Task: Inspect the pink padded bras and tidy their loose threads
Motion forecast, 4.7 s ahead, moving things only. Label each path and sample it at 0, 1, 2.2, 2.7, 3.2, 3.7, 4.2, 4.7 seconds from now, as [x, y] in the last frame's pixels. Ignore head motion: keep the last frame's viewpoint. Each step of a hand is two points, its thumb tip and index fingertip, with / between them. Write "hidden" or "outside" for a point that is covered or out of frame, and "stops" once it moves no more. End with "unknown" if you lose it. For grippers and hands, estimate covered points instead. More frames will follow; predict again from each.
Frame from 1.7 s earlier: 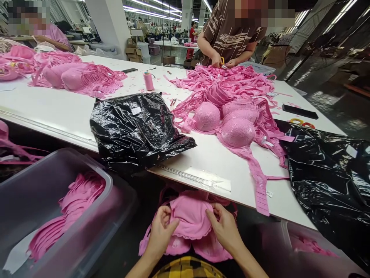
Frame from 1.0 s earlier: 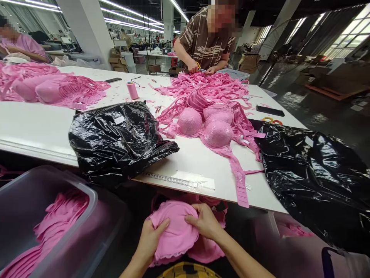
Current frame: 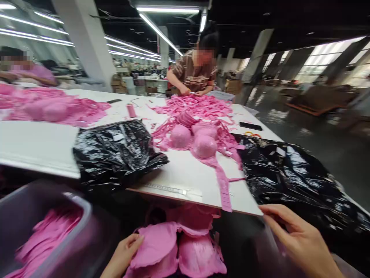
pink padded lace bra: [173, 249] [132, 261] [146, 262] stops
pink oval pad insert: hidden hidden hidden hidden hidden [151, 239] [168, 237] [177, 241]
left hand: [144, 232]/[143, 242] [121, 233]/[125, 231] [112, 223]/[114, 224] [86, 149]/[97, 140] [88, 190]/[89, 178] [141, 238]/[153, 242] [164, 229]/[172, 235] [177, 262]/[178, 225]
right hand: [264, 217]/[259, 209] [131, 263]/[121, 266] [138, 226]/[123, 226] unknown

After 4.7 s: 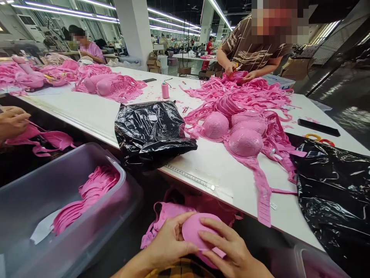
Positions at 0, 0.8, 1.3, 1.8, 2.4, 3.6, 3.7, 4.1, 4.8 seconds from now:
pink oval pad insert: [201, 232] [201, 238] [201, 221] [202, 230] [209, 243] [213, 250] [215, 250] [217, 248] [219, 253]
left hand: [201, 252]/[204, 216] [200, 220]/[194, 225] [200, 223]/[197, 216] [203, 235]/[203, 220] [205, 243]/[204, 238] [210, 242]/[210, 246] [212, 245]/[211, 247] [212, 235]/[210, 233] [216, 244]/[212, 244]
right hand: [207, 250]/[201, 234] [201, 229]/[195, 227] [205, 237]/[197, 230] [205, 238]/[201, 239] [205, 247]/[203, 226] [214, 250]/[208, 240] [216, 249]/[210, 241] [222, 251]/[217, 245] [216, 254]/[214, 248]

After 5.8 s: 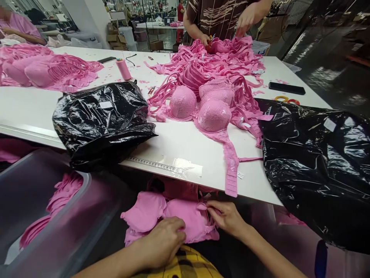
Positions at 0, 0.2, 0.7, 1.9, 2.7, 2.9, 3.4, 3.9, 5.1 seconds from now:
pink oval pad insert: [188, 216] [193, 218] [196, 222] [196, 223] [203, 222] [200, 215] hidden hidden hidden
left hand: [180, 238]/[182, 244] [187, 219]/[189, 225] [202, 218]/[201, 216] [199, 222]/[201, 224] [198, 220]/[194, 213] [192, 211]/[192, 211] [185, 212]/[193, 212] [185, 215]/[195, 213] [184, 214]/[188, 214]
right hand: [210, 208]/[205, 208] [208, 212]/[205, 218] [208, 220]/[202, 219] [209, 227]/[197, 225] [200, 221]/[196, 221] [204, 214]/[202, 214] [201, 207]/[198, 205] [197, 204]/[195, 202] [189, 212]/[192, 211]

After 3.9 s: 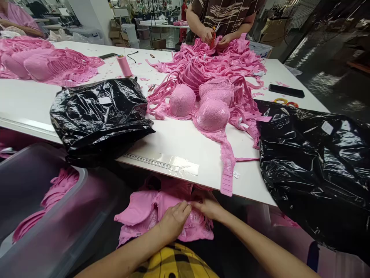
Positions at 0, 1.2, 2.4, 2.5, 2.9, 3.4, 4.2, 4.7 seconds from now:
left hand: [180, 213]/[189, 212] [178, 212]/[183, 212] [172, 210]/[177, 214] [172, 210]/[175, 216] [175, 212]/[177, 214] [175, 214]/[179, 219] [178, 213]/[180, 221] [178, 211]/[179, 220]
right hand: [192, 203]/[190, 201] [183, 211]/[187, 210] [186, 214]/[180, 214] [185, 214]/[182, 216] [183, 215]/[182, 218] [184, 217]/[182, 221] [188, 215]/[178, 216] [188, 214]/[184, 217]

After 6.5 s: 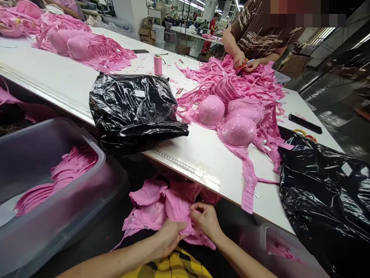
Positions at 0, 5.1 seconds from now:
right hand: [190, 212]/[191, 212] [188, 225]/[177, 218]

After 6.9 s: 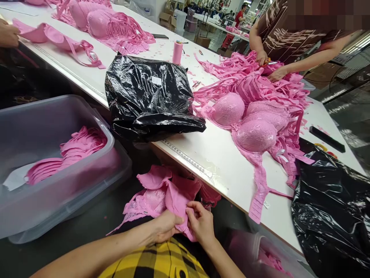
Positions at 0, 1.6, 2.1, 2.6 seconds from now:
left hand: [189, 221]/[191, 212] [189, 225]/[190, 222] [184, 207]/[185, 210] unknown
right hand: [188, 207]/[186, 205] [188, 210]/[184, 209] [188, 218]/[180, 215] [182, 216]/[179, 211]

